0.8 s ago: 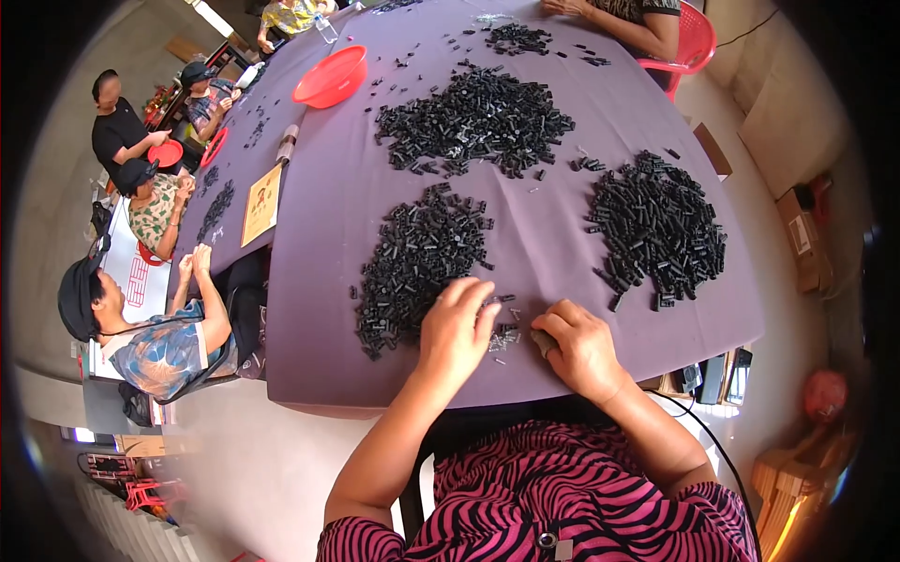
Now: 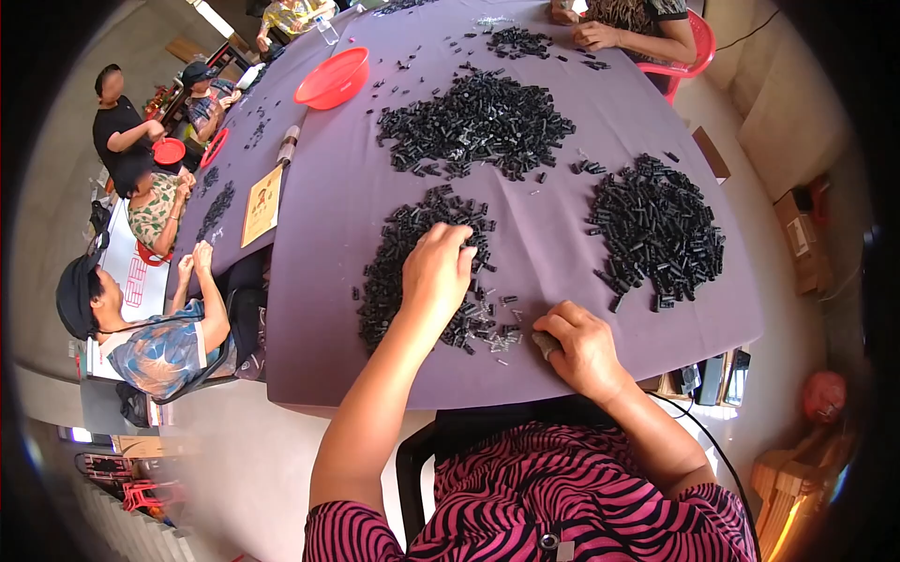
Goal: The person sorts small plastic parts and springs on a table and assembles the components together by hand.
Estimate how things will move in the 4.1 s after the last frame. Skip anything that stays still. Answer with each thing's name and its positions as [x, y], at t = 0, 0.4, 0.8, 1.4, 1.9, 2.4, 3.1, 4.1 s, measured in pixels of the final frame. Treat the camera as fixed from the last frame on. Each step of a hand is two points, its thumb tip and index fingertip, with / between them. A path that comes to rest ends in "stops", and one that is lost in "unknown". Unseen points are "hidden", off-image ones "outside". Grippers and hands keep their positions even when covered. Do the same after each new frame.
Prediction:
small black plastic tube part: hidden hidden hidden [477, 369] [479, 369] [513, 387] [515, 409] [489, 385]
left hand: [470, 251]/[466, 234] [472, 239]/[475, 235] [466, 233]/[467, 229] [475, 378]/[475, 363] [479, 378]/[480, 364] [508, 394]/[509, 380] [513, 415]/[516, 403] [484, 393]/[492, 386]
right hand: [552, 345]/[541, 327] [552, 343]/[541, 327] [550, 339]/[539, 326] [549, 346]/[540, 327] [533, 346]/[529, 332] [537, 390]/[526, 376] [531, 416]/[526, 406] [532, 361]/[522, 350]

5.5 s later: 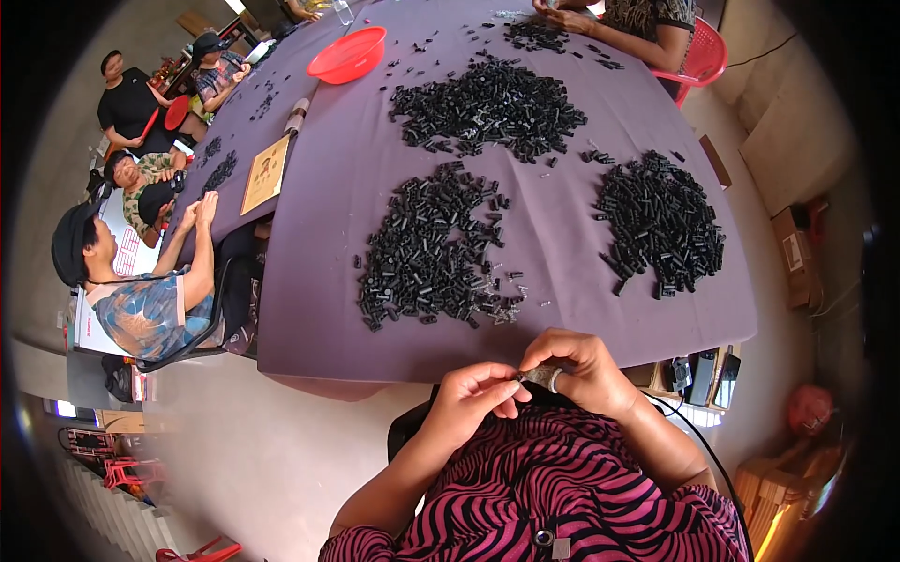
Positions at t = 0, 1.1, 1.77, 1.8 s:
small black plastic tube part: [520, 377] [495, 370] [515, 371] [516, 371]
left hand: [511, 382]/[522, 377] [489, 377]/[496, 363] [508, 378]/[515, 368] [509, 378]/[516, 368]
right hand: [545, 380]/[526, 371] [538, 306]/[522, 292] [532, 368]/[523, 358] [533, 369]/[524, 358]

